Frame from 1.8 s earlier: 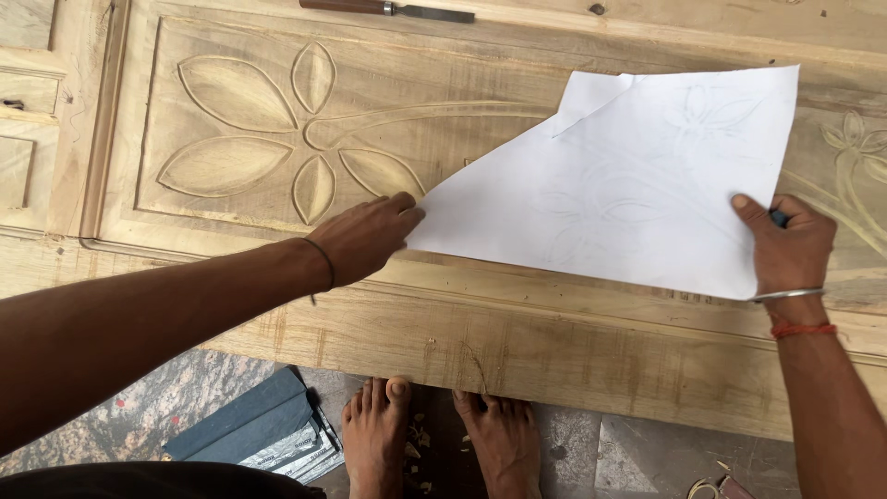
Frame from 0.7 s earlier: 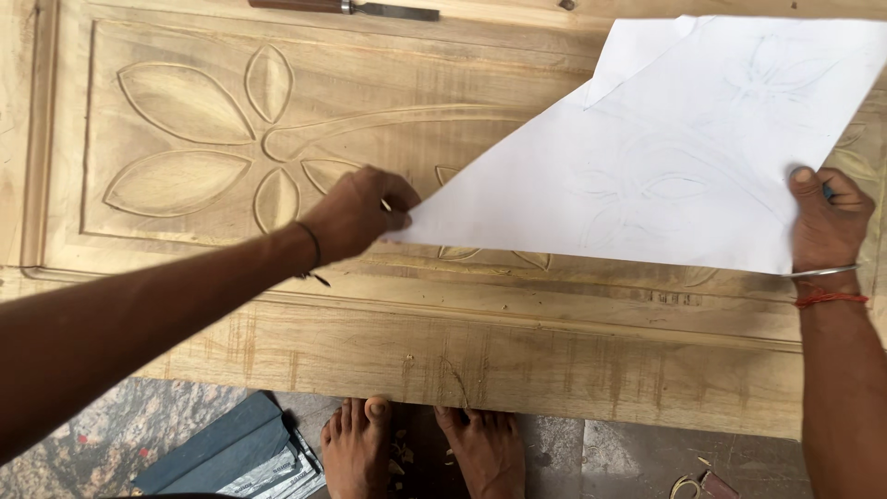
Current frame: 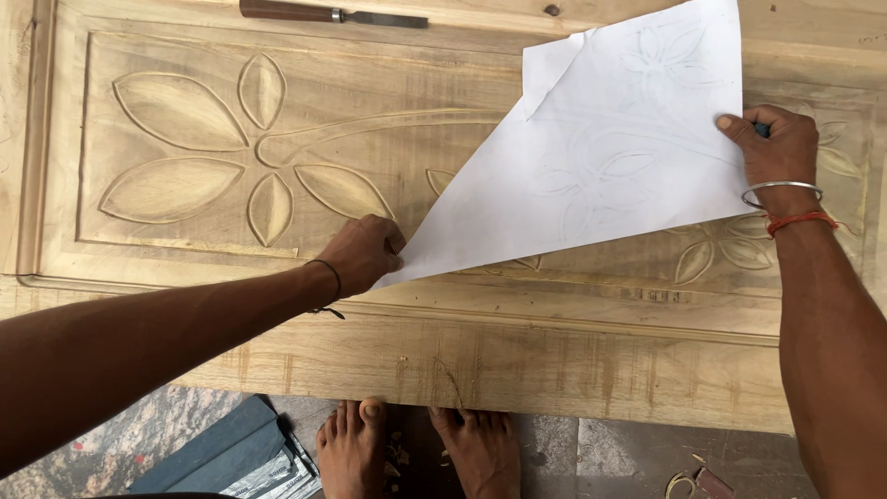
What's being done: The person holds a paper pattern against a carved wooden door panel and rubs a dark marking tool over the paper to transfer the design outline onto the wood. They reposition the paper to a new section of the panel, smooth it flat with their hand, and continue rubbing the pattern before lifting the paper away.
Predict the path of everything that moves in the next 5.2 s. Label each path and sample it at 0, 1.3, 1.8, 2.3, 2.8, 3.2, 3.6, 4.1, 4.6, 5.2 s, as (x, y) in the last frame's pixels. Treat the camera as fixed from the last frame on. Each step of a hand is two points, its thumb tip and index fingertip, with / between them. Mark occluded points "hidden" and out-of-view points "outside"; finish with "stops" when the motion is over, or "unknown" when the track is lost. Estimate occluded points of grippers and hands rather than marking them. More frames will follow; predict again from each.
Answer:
white paper pattern: (610, 152) outside (481, 135) (417, 186) (430, 192) (429, 197) (441, 171) (449, 86) (415, 155) (439, 296)
dark blue marking tool: (761, 129) hidden (484, 296) (615, 238) (582, 253) (652, 202) (695, 183) (654, 153) (676, 189) (654, 196)
left hand: (401, 262)/(398, 254) (367, 152)/(355, 119) (446, 222)/(449, 225) (313, 232)/(320, 220) (311, 205)/(318, 204) (281, 197)/(282, 202) (373, 421)/(363, 395) (371, 423)/(363, 390) (373, 420)/(358, 394) (319, 373)/(312, 384)
right hand: (432, 409)/(463, 399) (441, 422)/(437, 383) (455, 273)/(464, 253) (579, 225)/(571, 232) (584, 199)/(553, 207) (619, 187)/(642, 176) (658, 164)/(675, 150) (644, 117)/(643, 127) (657, 154)/(657, 166) (618, 182)/(618, 186)

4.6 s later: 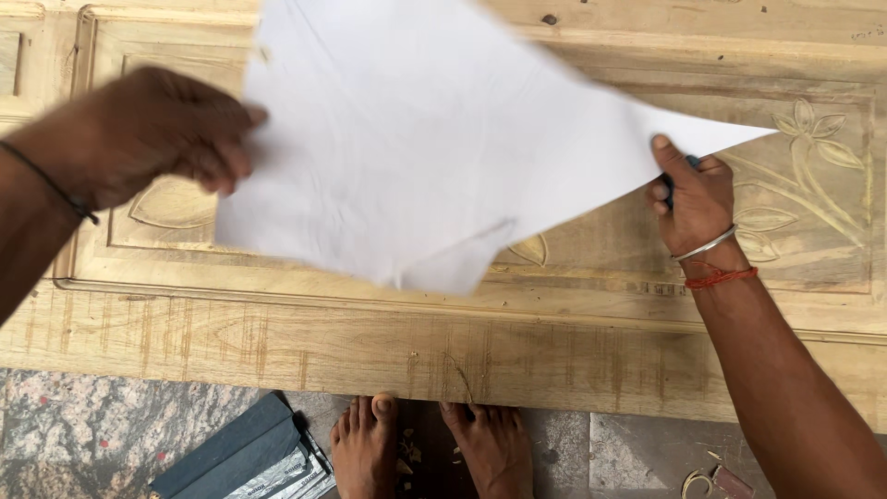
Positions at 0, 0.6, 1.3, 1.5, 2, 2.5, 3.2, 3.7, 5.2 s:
white paper pattern: (423, 152) (449, 286) (450, 263) (447, 257) (441, 251) stops
dark blue marking tool: (679, 173) (658, 183) (665, 159) (662, 159) stops
left hand: (386, 418)/(371, 393) (332, 364)/(326, 376) (334, 327)/(331, 340) (330, 316)/(326, 329) (331, 311)/(325, 329) (330, 311)/(324, 329) (326, 304)/(316, 326) (325, 298)/(306, 326) (527, 260)/(521, 204)
right hand: (659, 140)/(659, 151) (622, 170)/(623, 176) (624, 147)/(636, 162) (624, 148)/(639, 164) (622, 145)/(636, 152) (618, 141)/(634, 149) (618, 141)/(635, 150) (619, 144)/(633, 153) (625, 144)/(645, 143)

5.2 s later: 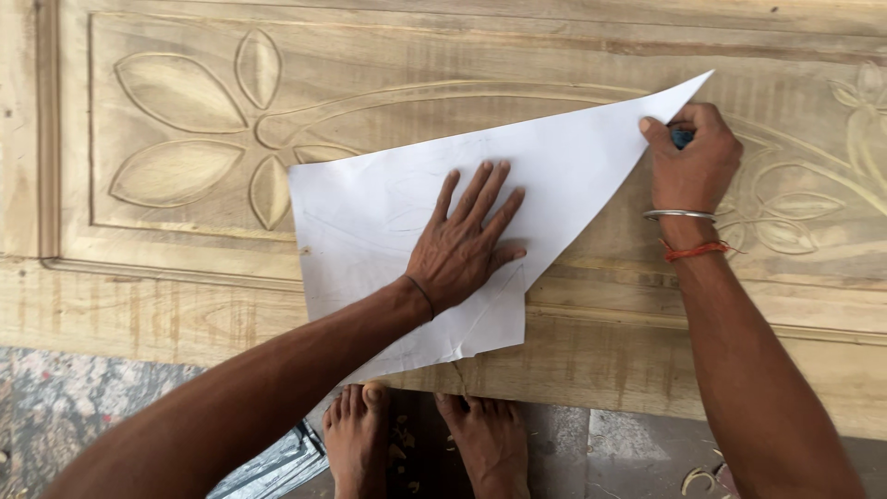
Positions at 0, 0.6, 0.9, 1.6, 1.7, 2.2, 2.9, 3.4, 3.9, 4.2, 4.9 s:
white paper pattern: (437, 236) (438, 230) (432, 225) (433, 226) (431, 228) (431, 221) (433, 220) (434, 215) stops
dark blue marking tool: (681, 137) (691, 134) (735, 157) (630, 142) (614, 140) (702, 111) (703, 110) (705, 110) (769, 155) (584, 163) (556, 159)
left hand: (526, 253)/(522, 191) (546, 235)/(544, 174) (544, 234)/(545, 178) (539, 233)/(541, 176) (539, 233)/(541, 176) (543, 234)/(544, 177) (543, 238)/(545, 179) (546, 239)/(545, 179) (548, 238)/(551, 182) (549, 240)/(552, 182) (553, 248)/(561, 187)
right hand: (644, 123)/(667, 122) (654, 110)/(692, 104) (770, 115)/(762, 121) (571, 161)/(567, 131) (612, 148)/(612, 119) (679, 92)/(689, 84) (671, 100)/(690, 90) (674, 103)/(695, 90) (815, 112)/(838, 103) (573, 174)/(585, 143) (567, 173)/(565, 156)

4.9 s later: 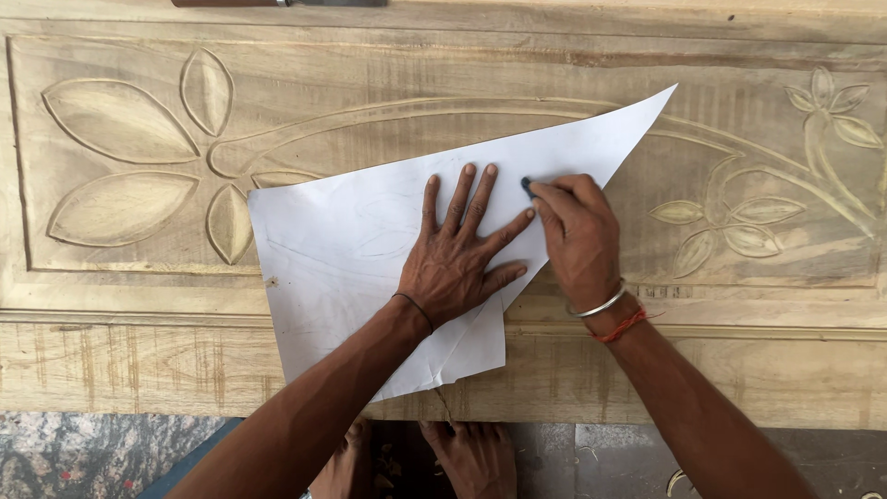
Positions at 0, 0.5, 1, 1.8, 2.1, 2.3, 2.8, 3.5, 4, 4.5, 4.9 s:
dark blue marking tool: (528, 184) (617, 136) (591, 132) (624, 116) (509, 165) (614, 116) (603, 113) (549, 157) (582, 145) (618, 135) (563, 160)
right hand: (540, 198)/(536, 180) (617, 147)/(611, 131) (589, 141)/(583, 133) (629, 128)/(627, 117) (529, 186)/(518, 168) (613, 122)/(610, 111) (605, 121)/(603, 114) (563, 182)/(551, 163) (591, 168)/(582, 157) (618, 155)/(615, 142) (578, 181)/(575, 167)

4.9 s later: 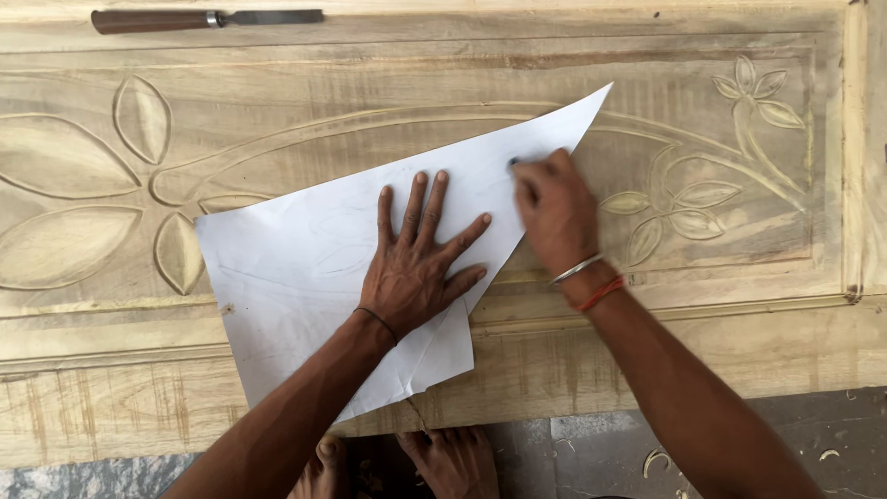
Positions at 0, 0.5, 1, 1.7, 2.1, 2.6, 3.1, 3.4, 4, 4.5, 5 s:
dark blue marking tool: (513, 164) (509, 168) (581, 131) (476, 146) (502, 129) (518, 123) (565, 108) (469, 145) (503, 127) (475, 148) (456, 167)
left hand: (488, 272)/(492, 218) (487, 272)/(490, 218) (487, 270)/(490, 217) (487, 270)/(491, 213) (489, 270)/(491, 214) (491, 270)/(493, 212) (489, 268)/(492, 212) (488, 270)/(491, 216) (495, 270)/(493, 211) (495, 271)/(492, 212) (454, 269)/(431, 200)
right hand: (528, 183)/(524, 169) (520, 184)/(518, 171) (584, 145)/(584, 136) (490, 165)/(484, 149) (504, 147)/(500, 134) (517, 125)/(517, 122) (570, 119)/(570, 111) (481, 158)/(484, 151) (499, 141)/(496, 130) (481, 144)/(480, 136) (464, 179)/(464, 167)

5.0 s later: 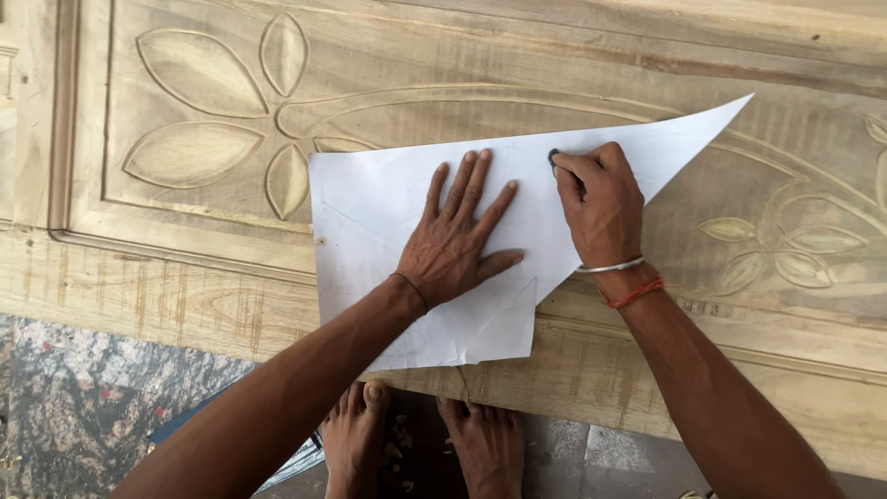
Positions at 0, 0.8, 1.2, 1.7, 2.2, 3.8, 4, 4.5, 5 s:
white paper pattern: (450, 233) (449, 231) (450, 231) (461, 231) (462, 231) (446, 239) (449, 248) (245, 138) (266, 158)
dark blue marking tool: (553, 157) (516, 172) (526, 170) (552, 163) (551, 165) (749, 206) stops
left hand: (526, 257)/(520, 184) (529, 257)/(520, 197) (520, 254)/(496, 195) (415, 218)/(438, 175) (400, 195)/(431, 165) (330, 203)/(324, 140) (324, 219)/(287, 168) (376, 392)/(367, 355) (191, 153)/(177, 131)
right hand: (558, 171)/(561, 159) (535, 184)/(532, 172) (532, 186)/(531, 173) (552, 179)/(555, 166) (552, 177)/(556, 163) (759, 205)/(760, 196) (760, 202)/(760, 193) (756, 205)/(757, 199) (481, 371)/(482, 332)

